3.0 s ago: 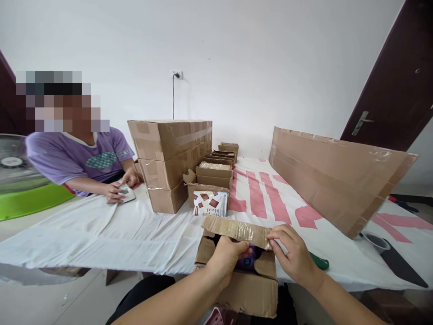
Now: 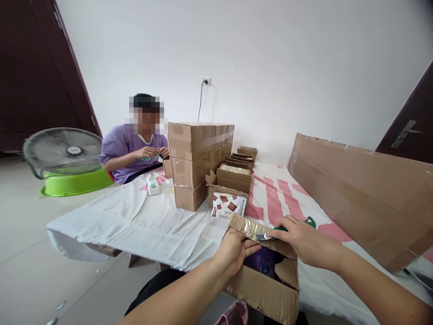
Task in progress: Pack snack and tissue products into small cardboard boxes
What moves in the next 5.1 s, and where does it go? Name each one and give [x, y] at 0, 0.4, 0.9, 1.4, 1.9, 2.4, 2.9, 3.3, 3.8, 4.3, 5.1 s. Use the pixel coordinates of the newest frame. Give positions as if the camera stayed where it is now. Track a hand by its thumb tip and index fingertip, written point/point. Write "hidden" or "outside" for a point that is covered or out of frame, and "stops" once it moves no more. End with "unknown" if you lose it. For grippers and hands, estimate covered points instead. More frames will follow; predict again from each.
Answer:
green utility knife: [283, 230] [284, 229] [285, 231] [285, 230] [284, 234] [280, 235] [280, 235] [287, 237] [282, 237] [281, 252] [281, 246]
left hand: [251, 233]/[249, 224] [251, 233]/[250, 224] [258, 241]/[256, 226] [258, 244]/[256, 226] [256, 246]/[255, 227] [259, 248]/[258, 230] stops
right hand: [288, 239]/[269, 237] [288, 239]/[268, 235] [293, 240]/[270, 237] [293, 242]/[269, 238] [294, 246]/[268, 239] [291, 247]/[266, 240] [287, 249]/[264, 239] [298, 249]/[271, 244] [287, 248]/[266, 239] [289, 254]/[270, 248] [287, 260]/[265, 240]

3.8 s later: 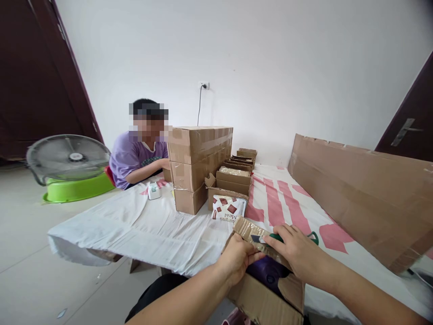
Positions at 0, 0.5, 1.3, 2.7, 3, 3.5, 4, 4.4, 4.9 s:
green utility knife: [280, 238] [279, 254] [280, 247] [276, 240] [274, 235] [272, 236] [275, 237] [282, 233] [279, 231]
left hand: [260, 250]/[260, 231] [257, 246]/[257, 229] [259, 247]/[260, 230] [259, 241]/[256, 225] [261, 243]/[258, 226] [261, 244]/[258, 226] stops
right hand: [287, 249]/[265, 241] [288, 255]/[269, 250] [287, 261]/[264, 241] [279, 251]/[262, 236] [276, 243]/[263, 229] [276, 244]/[261, 232] [274, 245]/[261, 235] [283, 243]/[265, 234] [279, 241]/[263, 234]

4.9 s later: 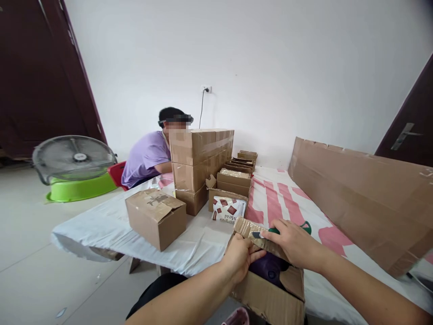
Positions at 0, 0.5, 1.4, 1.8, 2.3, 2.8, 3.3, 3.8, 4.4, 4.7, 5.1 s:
small cardboard box with torn flaps: [269, 274] [268, 273] [268, 275] [267, 274] [267, 272] [266, 252] stops
green utility knife: [277, 232] [277, 231] [279, 232] [283, 229] [275, 229] [287, 233] [287, 235] [287, 236] [280, 235] [315, 246] [327, 276]
left hand: [258, 246]/[257, 228] [257, 247]/[256, 228] [257, 246]/[255, 229] [257, 244]/[255, 227] [256, 245]/[256, 239] [253, 220]/[260, 217] [251, 230]/[259, 226] [248, 230]/[253, 228] [246, 219]/[247, 219] [234, 257]/[229, 264] [241, 281]/[233, 297]
right hand: [277, 242]/[262, 235] [275, 240]/[260, 233] [279, 240]/[263, 233] [283, 235]/[267, 234] [272, 241]/[259, 234] [273, 242]/[260, 240] [274, 244]/[261, 241] [274, 244]/[262, 241] [284, 236]/[271, 228] [316, 247]/[310, 238] [314, 267]/[309, 258]

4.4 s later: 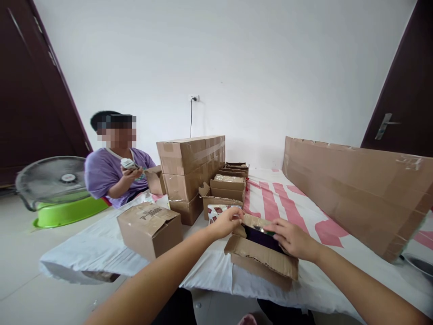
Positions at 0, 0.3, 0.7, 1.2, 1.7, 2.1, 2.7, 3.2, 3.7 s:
small cardboard box with torn flaps: [262, 251] [263, 249] [263, 249] [263, 249] [262, 250] [265, 249] [263, 248] [264, 248] [246, 242]
green utility knife: [274, 234] [311, 241] [325, 269] [326, 269] hidden hidden hidden hidden hidden
purple tissue pack: [261, 239] [261, 239] [261, 239] [261, 239] [261, 239] [261, 239] [261, 239] [258, 244] [248, 241]
left hand: [240, 222]/[241, 221] [228, 262]/[225, 269] [240, 286]/[235, 303] [238, 288]/[236, 304] [235, 230]/[238, 233] [250, 254]/[243, 253] [239, 248]/[229, 228] [240, 252]/[237, 240] [224, 253]/[220, 247]
right hand: [278, 234]/[265, 228] [312, 241]/[306, 234] [312, 262]/[307, 253] [313, 263]/[308, 254] [272, 236]/[266, 236] [269, 248]/[267, 239] [279, 250]/[274, 231] [275, 245]/[272, 250] [265, 229]/[261, 230]

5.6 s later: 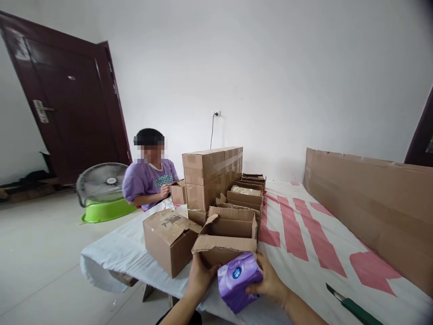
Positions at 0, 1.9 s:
small cardboard box with torn flaps: [227, 238] [247, 213]
purple tissue pack: [239, 281] [245, 243]
left hand: [216, 263]/[202, 247] [239, 254]/[232, 227]
right hand: [247, 296]/[247, 256] [256, 266]/[263, 251]

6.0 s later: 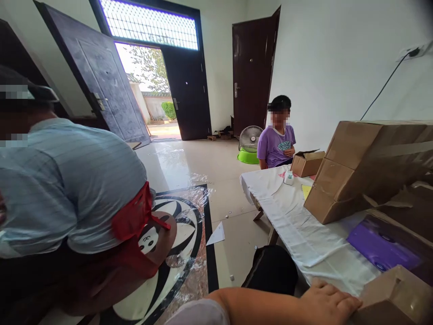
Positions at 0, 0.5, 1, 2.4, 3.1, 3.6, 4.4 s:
small taped cardboard box with printed label: [399, 298] outside outside outside outside outside outside
left hand: outside/[362, 300] [414, 292]/[407, 281] [411, 283]/[418, 277] [407, 275]/[422, 276] [408, 282]/[426, 283] [411, 284]/[430, 287] [414, 283]/outside

